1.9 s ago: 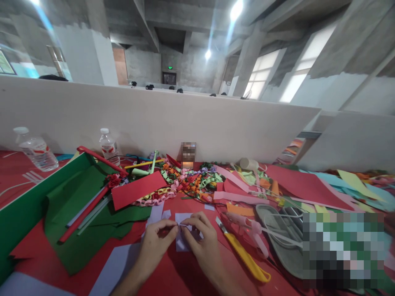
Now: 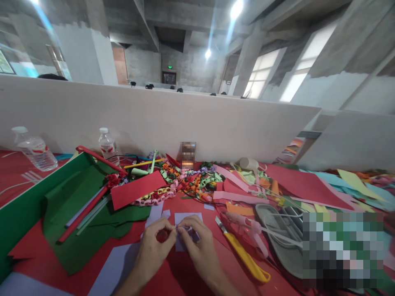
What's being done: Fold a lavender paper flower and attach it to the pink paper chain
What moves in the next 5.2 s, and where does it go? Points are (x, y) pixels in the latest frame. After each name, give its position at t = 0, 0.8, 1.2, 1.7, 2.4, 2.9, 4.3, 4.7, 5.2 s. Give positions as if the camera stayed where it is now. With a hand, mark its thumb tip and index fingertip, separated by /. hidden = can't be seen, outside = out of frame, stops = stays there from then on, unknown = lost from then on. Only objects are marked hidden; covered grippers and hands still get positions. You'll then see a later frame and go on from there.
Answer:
left hand: (176, 228)/(176, 236) (175, 225)/(178, 223) (182, 230)/(183, 220) (176, 221)/(178, 213) (173, 222)/(177, 217) (175, 222)/(175, 216) (178, 227)/(177, 219) stops
right hand: (180, 226)/(178, 229) (184, 220)/(182, 227) (180, 225)/(179, 229) (181, 223)/(177, 225) (182, 223)/(180, 221) (183, 222)/(180, 220) (184, 227)/(178, 225) stops

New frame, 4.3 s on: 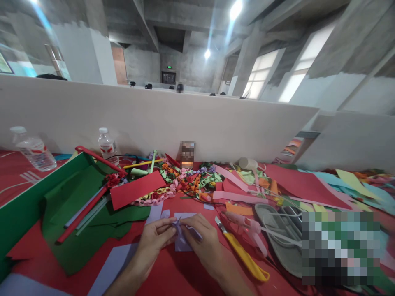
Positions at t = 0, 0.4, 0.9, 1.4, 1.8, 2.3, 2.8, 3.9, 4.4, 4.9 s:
lavender folded paper flower: (177, 224) (177, 225) (178, 225) (177, 225) (177, 226) (174, 224) (176, 224) (176, 228) (177, 231) (177, 235)
left hand: (178, 227)/(177, 219) (178, 227)/(177, 221) (176, 224)/(178, 219) (175, 224)/(178, 219) (177, 224)/(179, 225) (173, 220)/(175, 217) (176, 221)/(178, 216) (177, 225)/(180, 221) (179, 230)/(182, 228) (179, 234)/(183, 232)
right hand: (184, 227)/(178, 225) (184, 228)/(177, 227) (186, 228)/(179, 226) (186, 228)/(177, 227) (189, 229)/(177, 234) (189, 223)/(183, 223) (181, 228)/(177, 228) (182, 230)/(179, 231) (181, 235)/(179, 236) (180, 239)/(179, 240)

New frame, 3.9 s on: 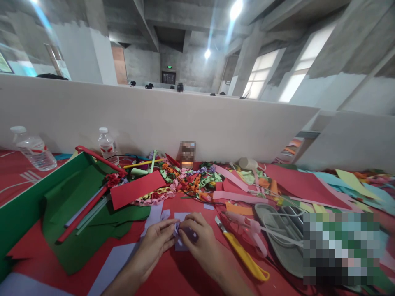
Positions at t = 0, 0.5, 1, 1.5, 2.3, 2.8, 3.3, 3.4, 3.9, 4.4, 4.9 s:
lavender folded paper flower: (177, 228) (177, 231) (177, 234) (180, 226) (179, 227) (178, 231) (179, 237) (179, 239) (180, 242) (179, 235) (179, 236)
left hand: (177, 224)/(180, 220) (179, 230)/(182, 228) (179, 233)/(183, 232) (178, 227)/(181, 219) (179, 226)/(178, 221) (180, 228)/(178, 228) (180, 233)/(178, 237) (180, 233)/(177, 239) (181, 236)/(177, 242) (181, 236)/(182, 236) (180, 234)/(179, 231)
right hand: (183, 230)/(179, 231) (181, 234)/(179, 236) (180, 239)/(179, 240) (183, 225)/(181, 228) (184, 229)/(180, 229) (183, 232)/(179, 232) (184, 239)/(178, 237) (184, 240)/(178, 239) (182, 244)/(178, 241) (183, 236)/(181, 238) (183, 236)/(182, 241)

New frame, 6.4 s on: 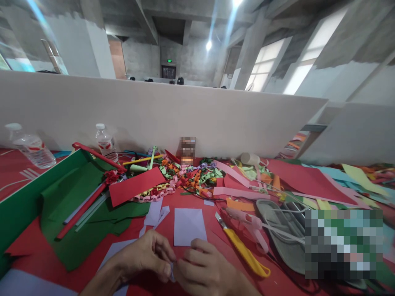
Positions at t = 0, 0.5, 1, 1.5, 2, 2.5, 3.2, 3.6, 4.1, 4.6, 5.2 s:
lavender folded paper flower: (172, 270) (172, 271) (178, 233) (176, 229) (177, 231) (178, 231) (179, 231) (178, 228) (180, 229) (179, 236) (176, 247)
left hand: (172, 276)/(172, 260) (173, 267)/(172, 256) (175, 234)/(178, 225) (174, 230)/(176, 221) (175, 232)/(178, 223) (178, 231)/(180, 224) (179, 233)/(182, 225) (178, 230)/(181, 221) (179, 232)/(182, 225) (179, 236)/(179, 234) (176, 255)/(178, 235)
right hand: (178, 275)/(176, 277) (177, 268)/(174, 273) (184, 230)/(179, 229) (183, 233)/(177, 229) (183, 233)/(181, 236) (182, 231)/(182, 235) (185, 230)/(183, 235) (183, 227)/(182, 234) (182, 227)/(183, 233) (184, 235)/(183, 241) (182, 248)/(178, 257)

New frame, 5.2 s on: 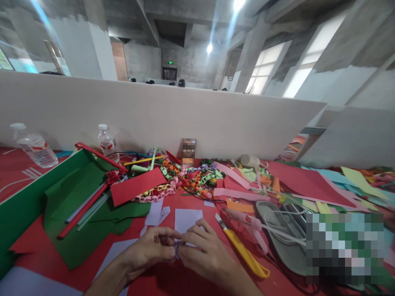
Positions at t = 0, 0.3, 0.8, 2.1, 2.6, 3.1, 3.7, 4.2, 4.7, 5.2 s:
lavender folded paper flower: (177, 247) (176, 252) (174, 221) (178, 229) (177, 225) (180, 228) stops
red rectangular paper sheet: (138, 187) (138, 187) (138, 187) (138, 187) (138, 187) (138, 187) (138, 187) (137, 187) (144, 175) (152, 187)
left hand: (177, 254)/(179, 235) (176, 260)/(179, 242) (172, 225)/(172, 216) (175, 226)/(178, 223) (174, 223)/(176, 220) (176, 226)/(177, 219) (176, 225)/(180, 220) (111, 193)/(115, 187) (122, 186)/(127, 181) (151, 200)/(159, 194)
right hand: (182, 248)/(178, 257) (182, 252)/(176, 263) (188, 228)/(185, 219) (184, 231)/(178, 230) (185, 229)/(181, 222) (179, 236)/(176, 224) (181, 229)/(179, 224) (181, 230)/(179, 225) (181, 231)/(178, 228) (181, 232)/(179, 230)

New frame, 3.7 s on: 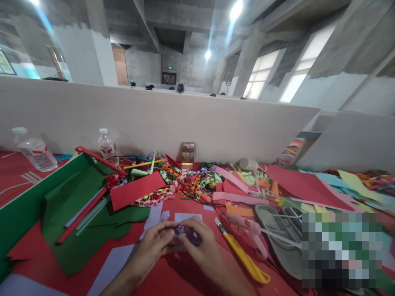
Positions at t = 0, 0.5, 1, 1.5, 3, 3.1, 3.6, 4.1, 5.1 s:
red rectangular paper sheet: (138, 191) (137, 191) (143, 179) (152, 191) (185, 210) stops
paper flower with light green stem: (153, 163) (153, 163) (153, 163) (153, 163) (153, 167) (154, 167) (144, 162) (142, 172) (157, 176)
red paper flower with red stem: (88, 209) (88, 209) (88, 209) (88, 209) (88, 209) (88, 209) (88, 209) (88, 209) (93, 190)
left hand: (176, 230)/(179, 225) (110, 197)/(114, 191) (122, 190)/(127, 185) (150, 204)/(159, 198) (153, 181)/(150, 181) (153, 182)/(150, 183) (133, 173)/(134, 179) (133, 187)/(132, 191) (91, 195)/(91, 195)
right hand: (181, 234)/(179, 228) (181, 234)/(178, 229) (181, 235)/(178, 232) (181, 236)/(179, 234) (179, 241)/(176, 236) stops

